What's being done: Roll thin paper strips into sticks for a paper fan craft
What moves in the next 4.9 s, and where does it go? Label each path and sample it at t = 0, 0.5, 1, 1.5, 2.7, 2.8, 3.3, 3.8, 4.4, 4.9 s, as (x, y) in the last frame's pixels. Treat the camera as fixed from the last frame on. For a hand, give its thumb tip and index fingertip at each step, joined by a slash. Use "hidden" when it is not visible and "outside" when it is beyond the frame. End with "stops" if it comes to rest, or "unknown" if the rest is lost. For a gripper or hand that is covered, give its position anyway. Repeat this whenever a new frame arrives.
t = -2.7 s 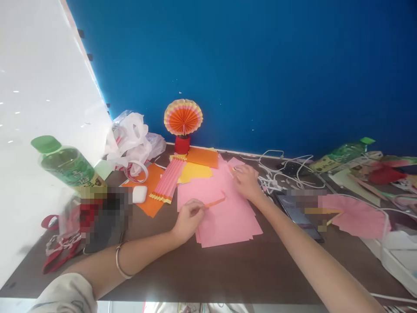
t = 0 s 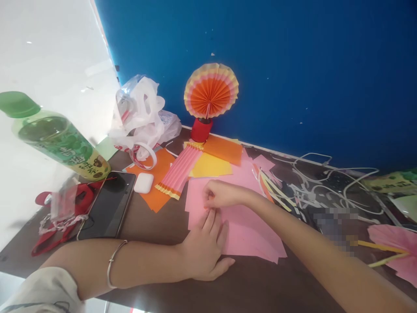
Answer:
thin orange paper strip: hidden hidden hidden (207, 205) (206, 205) (206, 205) (209, 203) (216, 202) (217, 203) (217, 205)
left hand: (234, 261)/(227, 221) (233, 260)/(227, 221) (234, 261)/(228, 222) (232, 262)/(227, 222) (232, 261)/(227, 222) (231, 261)/(227, 222) (229, 257)/(228, 222) (228, 257)/(226, 225) (228, 260)/(224, 228) (229, 264)/(226, 231)
right hand: (210, 206)/(211, 208) (210, 205)/(210, 208) (211, 206)/(209, 208) (213, 202)/(211, 204) (216, 200)/(212, 202) (215, 200)/(213, 202) (218, 200)/(211, 197) (227, 197)/(222, 190) (226, 197)/(226, 190) (221, 194)/(225, 189)

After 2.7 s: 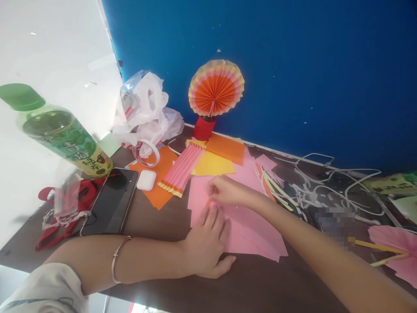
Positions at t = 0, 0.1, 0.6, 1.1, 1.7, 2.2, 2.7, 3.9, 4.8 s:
thin orange paper strip: (208, 203) (208, 203) (212, 201) (219, 200) (220, 202) (219, 203) (218, 204) (219, 200) (218, 194)
left hand: (234, 259)/(229, 220) (234, 259)/(229, 220) (232, 255)/(230, 220) (230, 255)/(228, 223) (231, 258)/(227, 226) (232, 262)/(228, 229) (231, 261)/(228, 229) (230, 249)/(228, 219) (230, 247)/(227, 215)
right hand: (218, 199)/(215, 200) (218, 198)/(215, 201) (221, 198)/(214, 196) (230, 195)/(225, 189) (229, 196)/(229, 189) (224, 193)/(228, 187) (222, 191)/(226, 188) (225, 190)/(226, 189) (225, 180)/(227, 179)

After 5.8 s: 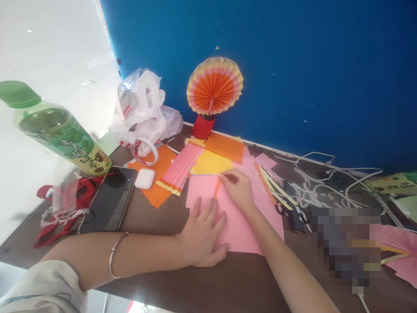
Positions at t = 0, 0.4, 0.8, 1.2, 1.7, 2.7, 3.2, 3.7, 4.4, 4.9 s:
thin orange paper strip: (216, 192) (216, 192) (216, 193) (220, 196) hidden hidden hidden hidden (202, 196) (202, 196)
pink paper sheet: (246, 217) (246, 217) (246, 217) (247, 224) (272, 265) (229, 204) (223, 205) stops
thin pink paper strip: hidden hidden hidden hidden hidden hidden hidden hidden (266, 177) (269, 193)
left hand: (228, 246)/(226, 213) (228, 246)/(226, 213) (228, 245)/(226, 214) (226, 243)/(227, 214) (254, 212)/(245, 209) (199, 185)/(199, 164) (245, 195)/(240, 187) (269, 168)/(259, 167) (262, 199)/(249, 190) (265, 218)/(257, 206)
right hand: (221, 175)/(222, 176) (221, 175)/(221, 177) (221, 174)/(225, 168) (222, 180)/(224, 180) (263, 208)/(262, 210) (311, 257)/(297, 250) (303, 254)/(291, 249) (300, 254)/(292, 249) (301, 253)/(289, 247) (263, 206)/(263, 198)

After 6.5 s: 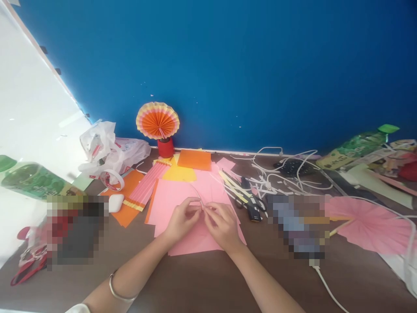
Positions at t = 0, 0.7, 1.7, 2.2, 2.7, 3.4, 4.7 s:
thin pink paper strip: (199, 196) (197, 198) (197, 200) (197, 196) (198, 196) (198, 199) (204, 206)
right hand: (209, 212)/(201, 208) (210, 214)/(200, 212) (208, 216)/(202, 215) (207, 216)/(202, 216) (208, 214)/(202, 214) (209, 217)/(201, 215) (210, 210)/(207, 210)

